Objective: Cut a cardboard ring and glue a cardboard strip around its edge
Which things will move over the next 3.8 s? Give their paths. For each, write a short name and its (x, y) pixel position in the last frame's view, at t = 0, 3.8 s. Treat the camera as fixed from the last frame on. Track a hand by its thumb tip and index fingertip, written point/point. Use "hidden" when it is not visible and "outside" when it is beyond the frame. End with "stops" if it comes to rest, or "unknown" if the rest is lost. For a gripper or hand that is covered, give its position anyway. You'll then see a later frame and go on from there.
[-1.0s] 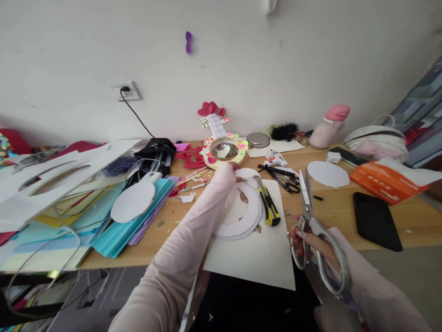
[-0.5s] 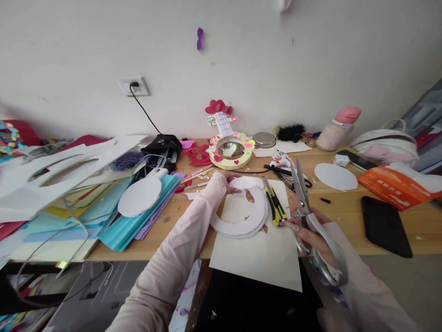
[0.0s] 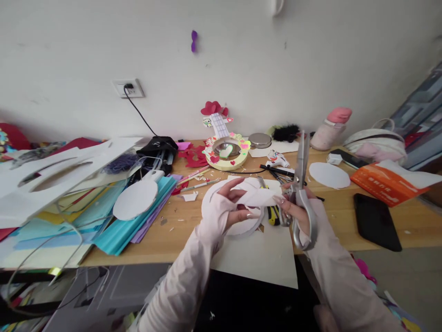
small white cardboard piece: (258, 196) (258, 206)
left hand: (258, 213)/(250, 184) (273, 199)/(269, 224)

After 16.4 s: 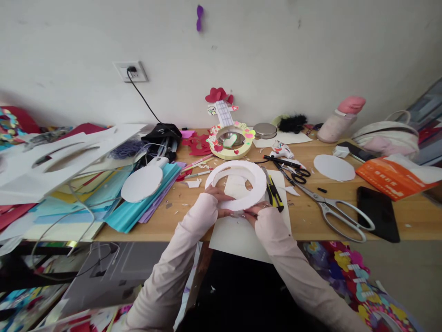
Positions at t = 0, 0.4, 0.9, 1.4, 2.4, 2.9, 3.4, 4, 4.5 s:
small white cardboard piece: (238, 213) (238, 216) (238, 218) (239, 216) (240, 218) (240, 218) (241, 217) (237, 215) (258, 211)
black pen: (275, 190) (275, 190) (275, 190) (275, 190) (275, 193) (275, 194) (270, 212) (263, 219) (280, 219)
left hand: (233, 212)/(232, 201) (234, 215)/(235, 203) (236, 216)/(234, 205) (232, 213)/(233, 204) (232, 214)/(234, 205) (232, 213)/(234, 204) (233, 212)/(234, 205) (230, 204)/(231, 197) (244, 218)/(237, 193)

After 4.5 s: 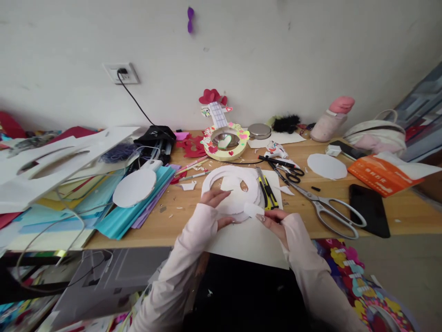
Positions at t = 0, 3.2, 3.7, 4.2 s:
large silver scissors: (326, 207) hidden hidden (267, 241)
small white cardboard piece: (253, 211) (244, 205) (244, 206) (239, 201)
black pen: (275, 219) (267, 174) stops
left hand: (239, 219)/(232, 194) (250, 202)/(252, 226) (248, 199)/(250, 227) (240, 196)/(245, 220)

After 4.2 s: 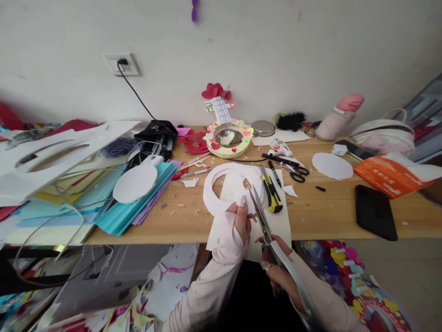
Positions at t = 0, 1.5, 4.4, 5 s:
large silver scissors: (272, 242) (296, 235) hidden (358, 216)
decorated paper guitar: (227, 133) (227, 133) (238, 113) (236, 132)
small white cardboard piece: (243, 200) (245, 207) (233, 210) (231, 203)
left hand: (245, 195)/(248, 220) (243, 205)/(241, 226) (236, 210)/(235, 209) (230, 203)/(231, 203)
right hand: (257, 262)/(257, 242) (275, 239)/(275, 227) (257, 145)/(251, 136) (242, 161)/(238, 153)

